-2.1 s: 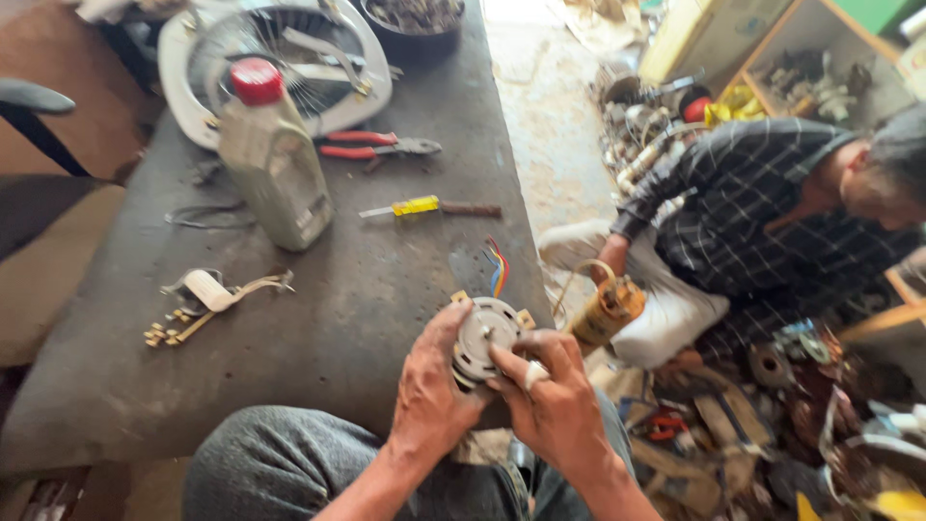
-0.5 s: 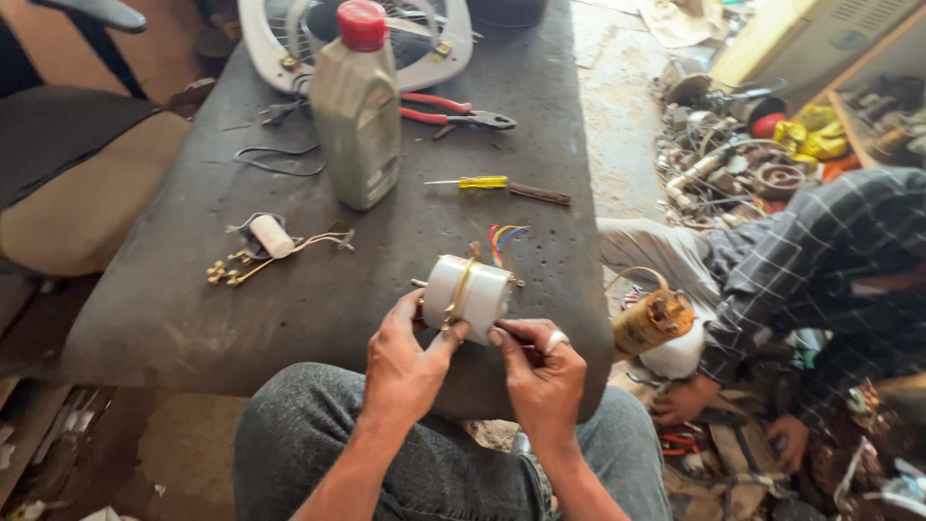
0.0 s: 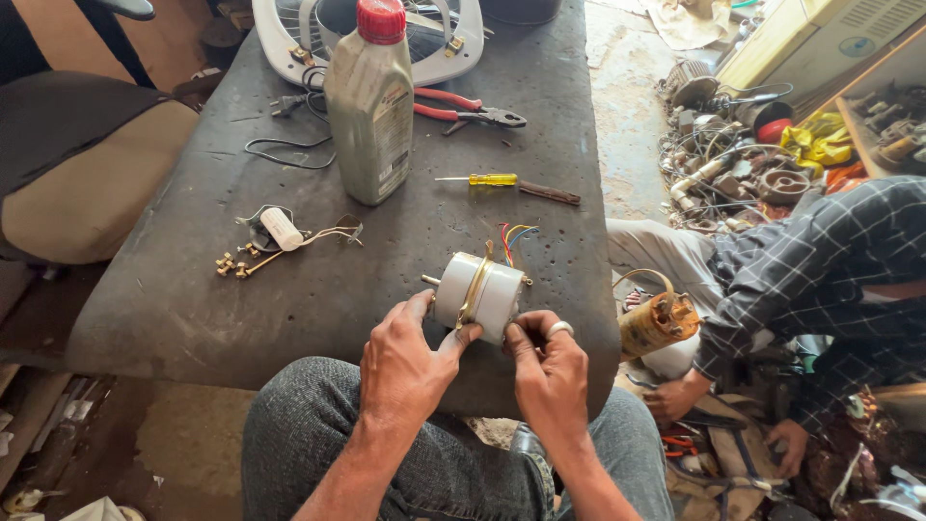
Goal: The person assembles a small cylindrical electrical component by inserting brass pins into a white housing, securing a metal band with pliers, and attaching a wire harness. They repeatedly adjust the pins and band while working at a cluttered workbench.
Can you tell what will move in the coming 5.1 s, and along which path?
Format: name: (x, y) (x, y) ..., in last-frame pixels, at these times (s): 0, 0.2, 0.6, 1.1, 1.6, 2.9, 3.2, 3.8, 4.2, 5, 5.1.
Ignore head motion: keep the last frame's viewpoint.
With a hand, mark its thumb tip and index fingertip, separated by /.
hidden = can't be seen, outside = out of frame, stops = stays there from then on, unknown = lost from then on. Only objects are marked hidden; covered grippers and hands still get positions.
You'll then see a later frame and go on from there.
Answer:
left hand: (477, 328)/(433, 293) (472, 331)/(426, 293) (424, 300)/(429, 295) (424, 295)/(431, 291) (426, 292)/(430, 298) (480, 320)/(435, 296) (468, 306)/(441, 297) (469, 308)/(436, 295) (468, 326)/(434, 297) stops
right hand: (514, 326)/(512, 328) (512, 327)/(516, 325) (509, 328)/(511, 322) (504, 326)/(499, 314) (508, 327)/(510, 321) (506, 365)/(514, 310) (505, 368)/(511, 310) (550, 318)/(552, 301) (537, 285)/(535, 271) (509, 339)/(516, 326) (511, 337)/(518, 325)

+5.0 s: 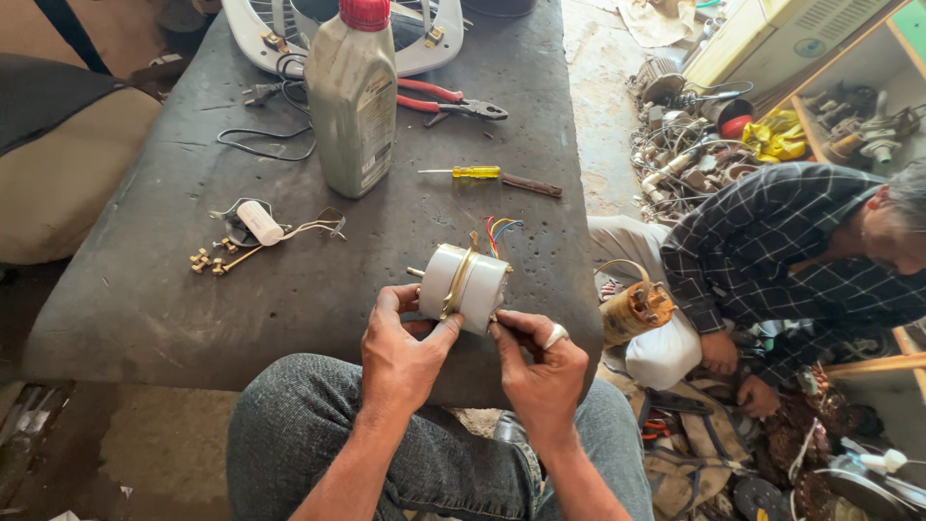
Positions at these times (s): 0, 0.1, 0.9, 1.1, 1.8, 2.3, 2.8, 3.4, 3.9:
right hand: (495, 327)/(502, 314) (497, 326)/(503, 314) (499, 326)/(504, 315) (497, 328)/(500, 318) (498, 333)/(501, 320) (499, 322)/(504, 320) (521, 309)/(499, 354) (459, 362)/(499, 337) (474, 372)/(511, 351)

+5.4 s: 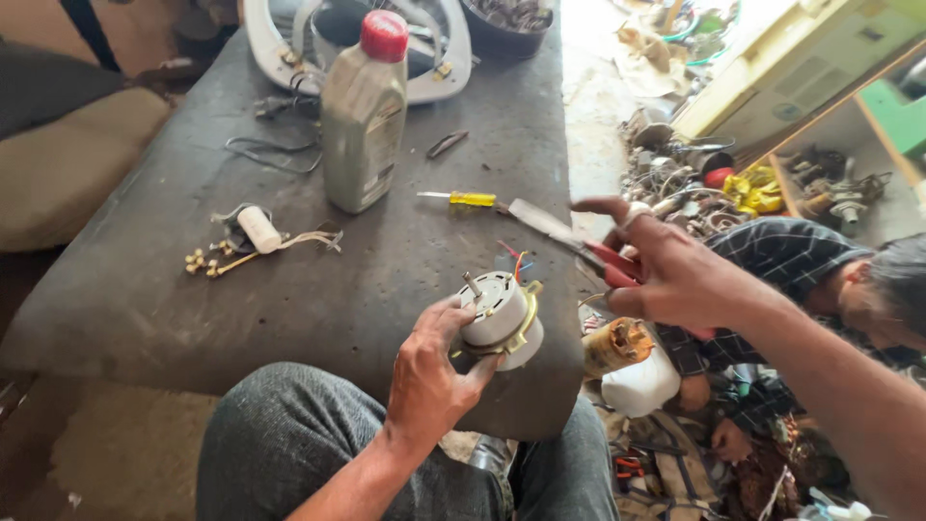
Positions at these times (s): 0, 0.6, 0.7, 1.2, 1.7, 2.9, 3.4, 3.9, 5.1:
white cylindrical fan motor: (499, 318) (507, 327) (510, 327) (524, 339) (513, 334) (479, 322) (480, 321) (480, 322) (477, 330)
red-handled pliers: (586, 249) (554, 291) (562, 246) (588, 272) (564, 360) (519, 258) stops
left hand: (495, 355)/(473, 309) (497, 365)/(484, 315) (505, 373)/(492, 320) (507, 384)/(506, 332) (512, 378)/(456, 286) (432, 283)/(423, 294) (456, 272)/(418, 307) (442, 278)/(413, 287) (369, 266)/(346, 264)
right hand: (614, 300)/(576, 221) (592, 321)/(550, 287) (596, 303)/(561, 251) (602, 324)/(588, 282) (594, 403)/(559, 334) (718, 188)/(753, 144) (886, 236)/outside (905, 234)/outside (504, 305)/(511, 266)

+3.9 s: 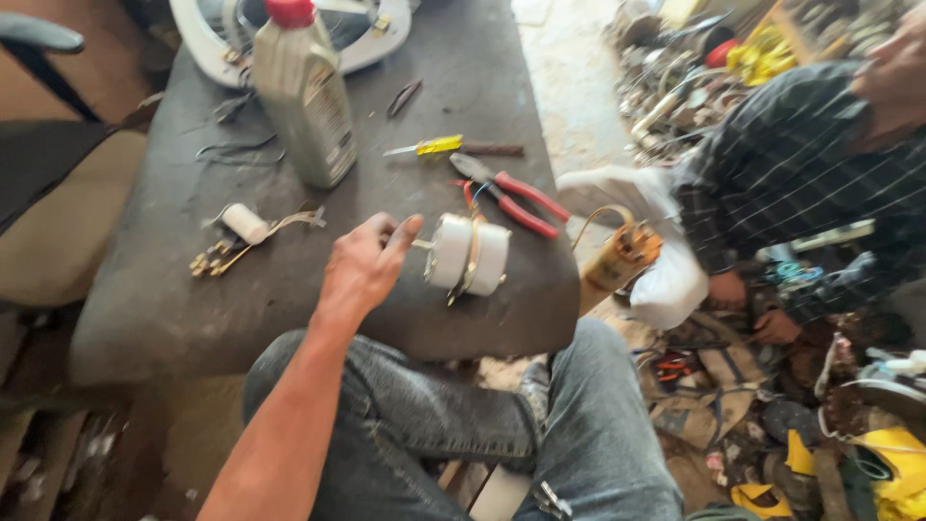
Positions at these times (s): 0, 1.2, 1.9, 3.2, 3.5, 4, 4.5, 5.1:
long brass bolt: (231, 259) hidden hidden (441, 302) (434, 205) (407, 190) (377, 193) (353, 218)
small brass nut: hidden hidden hidden hidden hidden (457, 203) (434, 199) hidden
left hand: (417, 221)/(398, 238) (346, 226)/(328, 231) (251, 261)/(232, 252) (411, 291)/(419, 274) (432, 188)/(427, 169) (399, 196)/(404, 183) (376, 184)/(376, 184) (346, 207)/(347, 211)
right hand: (832, 40)/outside (486, 233)/(484, 195) (568, 266)/(581, 224) (480, 318)/(470, 309) (490, 248)/(484, 234) (464, 207)/(462, 191) (441, 202)/(438, 190) (500, 180)/(504, 171)

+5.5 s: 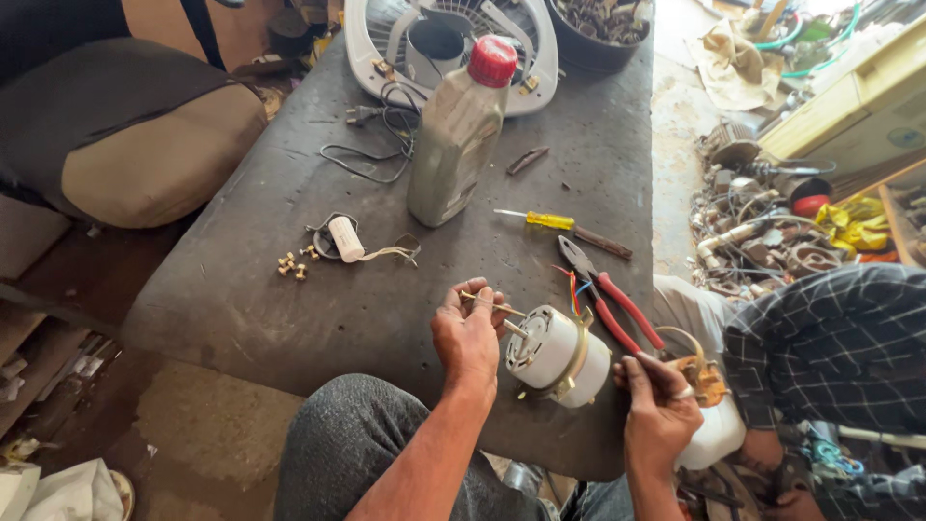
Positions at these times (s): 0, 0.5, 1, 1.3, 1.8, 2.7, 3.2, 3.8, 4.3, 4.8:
white cylindrical fan motor: (558, 356) (558, 356) (558, 356) (558, 356) (558, 359) (572, 367) (531, 357) (527, 359) (540, 355) (530, 367)
left hand: (488, 292)/(487, 286) (502, 293)/(487, 287) (507, 290)/(488, 282) (508, 289)/(496, 273) (527, 310)/(528, 297) (609, 391)/(543, 305) (540, 370)/(530, 309) (533, 368)/(513, 306) (576, 358)/(533, 300) (571, 366)/(532, 297)
right hand: (634, 363)/(639, 356) (631, 365)/(638, 357) (626, 365)/(634, 357) (624, 363)/(632, 355) (627, 361)/(636, 352) (621, 363)/(627, 356) (589, 342)/(596, 335) (568, 357)/(581, 337) (561, 265)/(554, 242) (424, 259)/(397, 239)

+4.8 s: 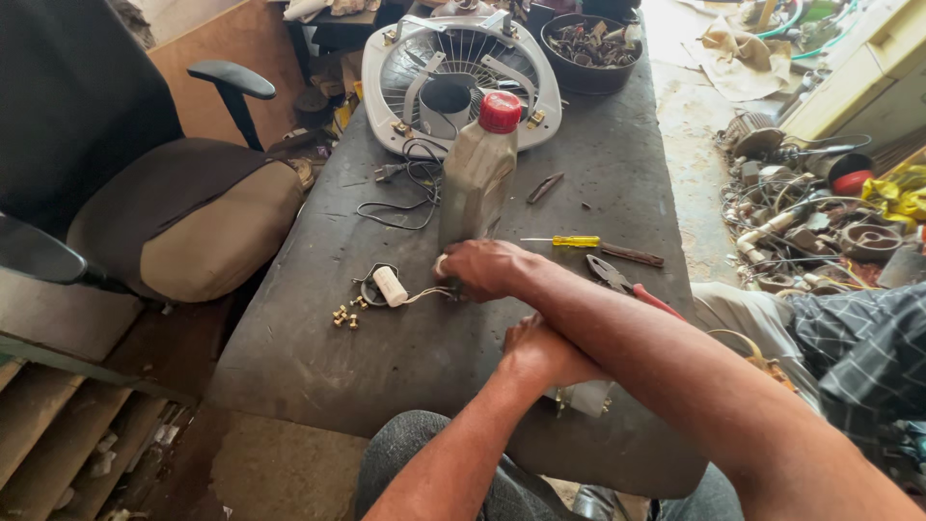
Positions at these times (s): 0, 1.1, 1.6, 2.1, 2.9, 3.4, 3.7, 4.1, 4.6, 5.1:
white cylindrical fan motor: (582, 385) (559, 380) (555, 383) (551, 398) (555, 400) (555, 398) (557, 398) (558, 397) (563, 402) (587, 415)
small grey metal clip: (451, 287) (597, 396) (594, 393) (594, 406) (595, 410) (598, 409) (600, 407) (603, 408) (609, 414) hidden
small brass nut: hidden (625, 362) (625, 362) (625, 362) (617, 362) (603, 389) (596, 383) (595, 383) (597, 392) (616, 419)
left hand: (623, 380)/(573, 316) (589, 401)/(547, 334) (574, 408)/(542, 339) (580, 407)/(534, 344) (574, 406)/(534, 345) (576, 407)/(536, 342) (577, 407)/(537, 342) (580, 408)/(538, 344) (587, 412)/(542, 348) (617, 443)/(579, 375)
right hand: (465, 294)/(437, 279) (602, 402)/(625, 377) (587, 406)/(604, 378) (595, 452)/(599, 388) (620, 367)/(619, 349) (613, 397)/(611, 384) (602, 398)/(599, 382) (604, 398)/(602, 386) (608, 400)/(603, 390) (630, 417)/(620, 412)

